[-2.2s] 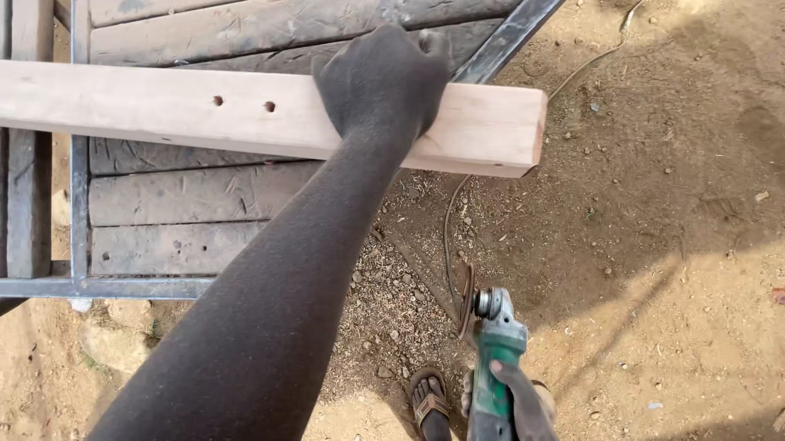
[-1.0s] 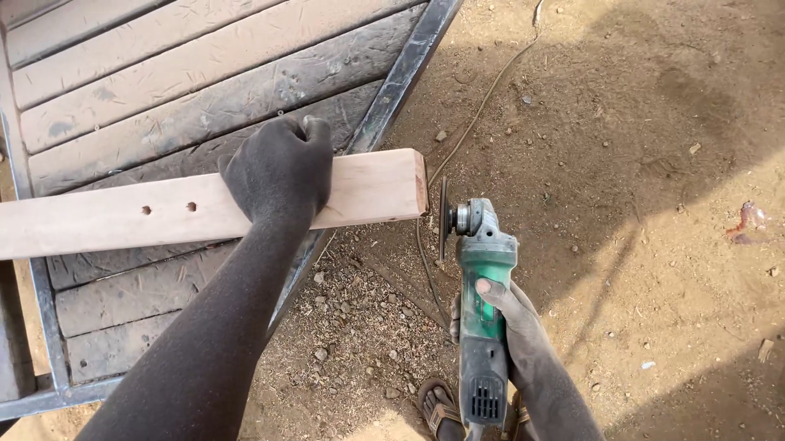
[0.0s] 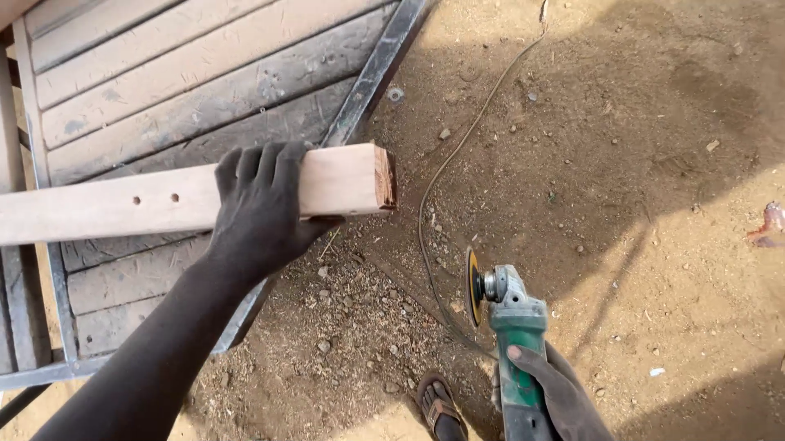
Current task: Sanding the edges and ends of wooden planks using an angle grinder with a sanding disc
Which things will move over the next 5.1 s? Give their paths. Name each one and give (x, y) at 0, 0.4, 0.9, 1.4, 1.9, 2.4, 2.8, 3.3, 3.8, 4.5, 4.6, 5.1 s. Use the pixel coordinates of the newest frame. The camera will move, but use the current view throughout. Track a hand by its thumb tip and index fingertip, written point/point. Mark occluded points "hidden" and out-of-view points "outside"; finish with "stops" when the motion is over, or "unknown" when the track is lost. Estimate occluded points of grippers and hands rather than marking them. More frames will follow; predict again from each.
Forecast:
green angle grinder with yellow sanding disc: (519, 355) (513, 369) (451, 341) (445, 338) (450, 318) (451, 307) (452, 311) (457, 304) (463, 355) (445, 394) (443, 395) (461, 352)
pale drilled wooden plank: (190, 198) (197, 261) (180, 262) (174, 259) (175, 257) (178, 257) (177, 255) (180, 254) (155, 261) (141, 264) (141, 264) (147, 259)
left hand: (347, 224)/(303, 149) (348, 285)/(291, 255) (268, 148)/(267, 200) (266, 146)/(264, 197) (270, 147)/(269, 195) (274, 148)/(271, 195) (272, 147)/(268, 196) (274, 146)/(268, 197) (270, 151)/(272, 196) (263, 152)/(276, 181) (264, 151)/(277, 177) (273, 149)/(280, 178)
right hand: (511, 348)/(504, 349) (502, 364)/(501, 372) (441, 329)/(440, 325) (426, 324)/(432, 319) (423, 304)/(431, 298) (427, 296)/(434, 290) (424, 310)/(434, 299) (427, 311)/(440, 295) (453, 339)/(448, 341) (437, 376)/(434, 385) (435, 377)/(434, 385) (462, 336)/(438, 353)

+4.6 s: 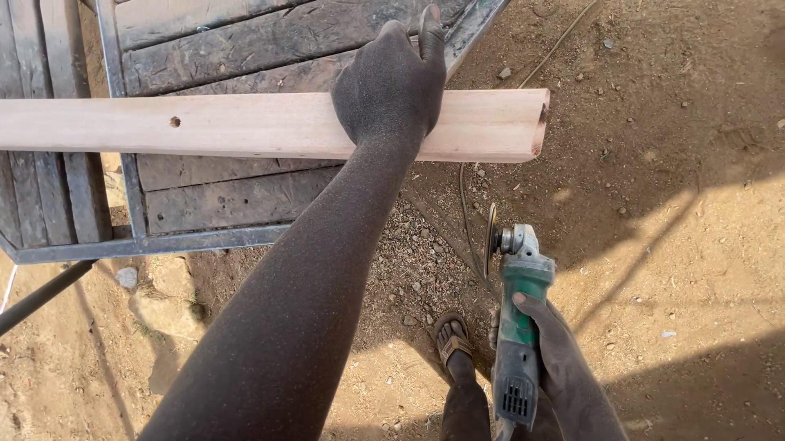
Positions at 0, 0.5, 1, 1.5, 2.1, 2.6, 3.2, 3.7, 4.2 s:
green angle grinder with yellow sanding disc: (521, 315) (560, 272) (561, 253) (565, 252) (587, 240) (591, 204) (593, 199) (593, 226) (582, 231)
pale drilled wooden plank: (264, 126) (270, 122) (270, 117) (300, 115) (324, 111) (319, 107) (329, 102) (321, 108) (323, 110)
left hand: (431, 9)/(413, 55) (438, 10)/(414, 58) (441, 9)/(416, 69) (449, 8)/(416, 73) (450, 5)/(417, 74) (452, 7)/(420, 76) (453, 6)/(420, 75) (435, 21)/(410, 81) (429, 23)/(407, 83)
right hand: (516, 297)/(510, 306) (566, 255)/(530, 272) (561, 234)/(551, 228) (553, 241)/(543, 234) (570, 237)/(557, 228) (572, 192)/(574, 199) (566, 201)/(575, 198) (583, 226)/(567, 218) (573, 226)/(562, 217)

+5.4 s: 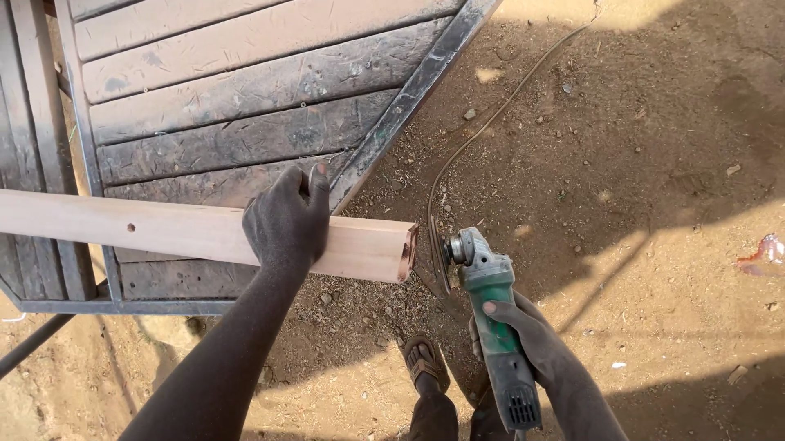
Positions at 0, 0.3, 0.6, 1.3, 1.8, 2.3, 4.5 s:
green angle grinder with yellow sanding disc: (493, 314) (504, 275) (516, 261) (495, 297) (485, 321) (493, 286) hidden
pale drilled wooden plank: (202, 232) (203, 222) (201, 220) (204, 228) (207, 232) (204, 235) (105, 213)
left hand: (320, 163)/(310, 203) (326, 164)/(313, 200) (327, 163)/(315, 199) (322, 168)/(311, 201) (322, 164)/(313, 201) (323, 165)/(312, 202) (200, 204)/(184, 191)
right hand: (484, 307)/(481, 309) (496, 272)/(487, 269) (502, 273)/(500, 261) (506, 345)/(505, 291) (503, 362)/(498, 304) (484, 326)/(491, 271) unknown

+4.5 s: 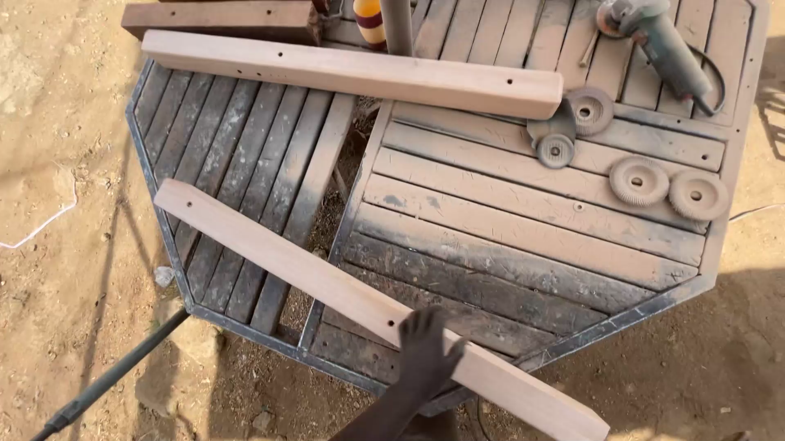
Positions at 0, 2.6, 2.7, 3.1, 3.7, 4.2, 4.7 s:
pale drilled wooden plank: (380, 314) (367, 156) stops
pale drilled wooden plank with a cracked end: (352, 74) (356, 99) (365, 98) outside (290, 130) (364, 271) (361, 285)
left hand: (458, 341)/(439, 321) (349, 113)/(355, 82) (353, 115)/(356, 84) (319, 4)/outside (109, 46)/(133, 40) (332, 248)/(329, 251) (334, 266)/(332, 287)

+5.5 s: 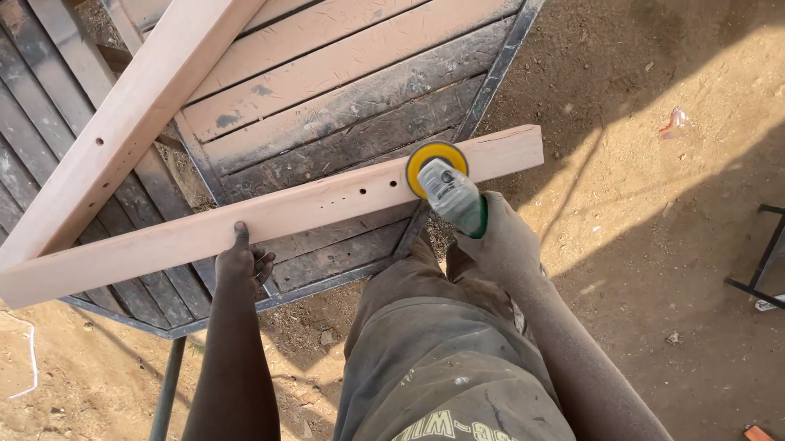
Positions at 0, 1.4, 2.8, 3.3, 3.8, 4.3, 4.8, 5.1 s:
green angle grinder with yellow sanding disc: (454, 196) (561, 204) (545, 196) (545, 196) (544, 188) (548, 173) (552, 174) (551, 198)
pale drilled wooden plank with a cracked end: (276, 214) (432, 177) (437, 178) (435, 178) (431, 178) (431, 177) (435, 176) (437, 175)
left hand: (235, 222)/(255, 252) (464, 118)/(457, 145) (463, 120)/(459, 144) stops
right hand: (458, 236)/(483, 201) (562, 202)/(546, 196) (542, 214)/(535, 195) (540, 204)/(531, 189) (541, 204)/(533, 189) (542, 186)/(533, 173) (546, 184)/(538, 174) (547, 205)/(540, 194)

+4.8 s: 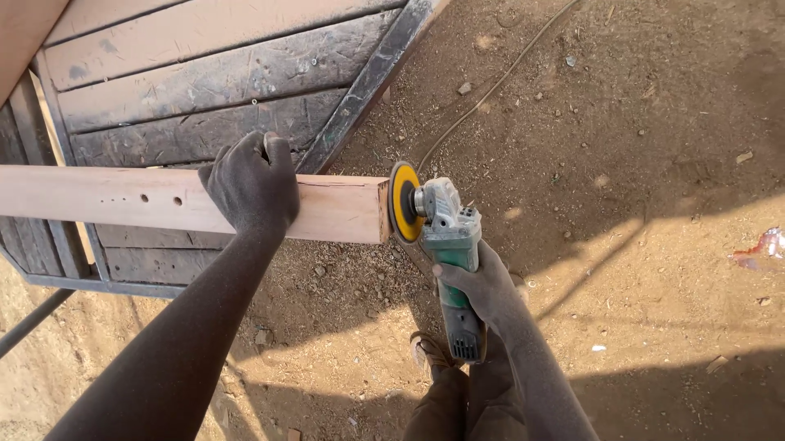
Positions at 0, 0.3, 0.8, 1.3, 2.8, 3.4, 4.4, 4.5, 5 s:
green angle grinder with yellow sanding disc: (453, 257) (455, 290) (451, 311) (451, 305) (460, 265) (466, 288) (470, 230) (464, 266) (462, 297)
pale drilled wooden plank with a cracked end: (191, 201) (199, 201) (194, 202) (192, 202) (196, 205) (170, 206) (172, 207) (178, 204) (183, 203)
right hand: (430, 269)/(441, 250) (439, 299)/(448, 279) (439, 344)/(441, 311) (440, 333)/(442, 301) (446, 295)/(457, 265) (473, 333)/(486, 288) (481, 283)/(486, 232) (477, 310)/(474, 256) (482, 337)/(482, 290)

